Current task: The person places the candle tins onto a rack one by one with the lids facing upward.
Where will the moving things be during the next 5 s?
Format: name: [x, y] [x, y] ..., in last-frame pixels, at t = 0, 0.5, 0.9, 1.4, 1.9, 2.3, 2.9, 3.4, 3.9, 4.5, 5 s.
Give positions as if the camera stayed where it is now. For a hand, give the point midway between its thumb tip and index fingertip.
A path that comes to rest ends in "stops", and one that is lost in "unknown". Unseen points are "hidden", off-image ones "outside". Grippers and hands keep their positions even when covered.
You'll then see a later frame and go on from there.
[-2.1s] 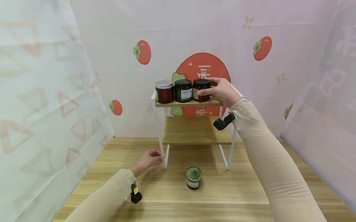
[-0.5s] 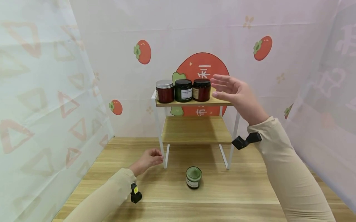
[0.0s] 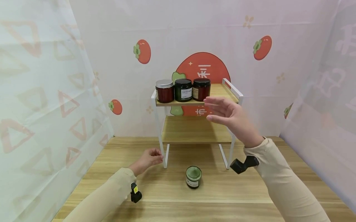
green candle jar with black lid and white label: [194, 176] [194, 176] [194, 176] [194, 176] [194, 176] [194, 176] [194, 176] [193, 177] [193, 177] [194, 177] [198, 165]
right hand: [207, 109] [202, 129] [197, 142] [193, 159] [195, 169] [195, 174] [195, 179] [195, 180] [195, 180] [195, 181] [198, 167]

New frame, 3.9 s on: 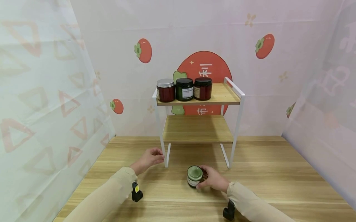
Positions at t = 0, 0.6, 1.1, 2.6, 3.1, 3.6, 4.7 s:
green candle jar with black lid and white label: [195, 176] [195, 177] [199, 165] [202, 162] [205, 154] [213, 144] [229, 88]
right hand: [196, 180] [196, 180] [199, 167] [201, 159] [204, 152] [212, 141] [229, 81]

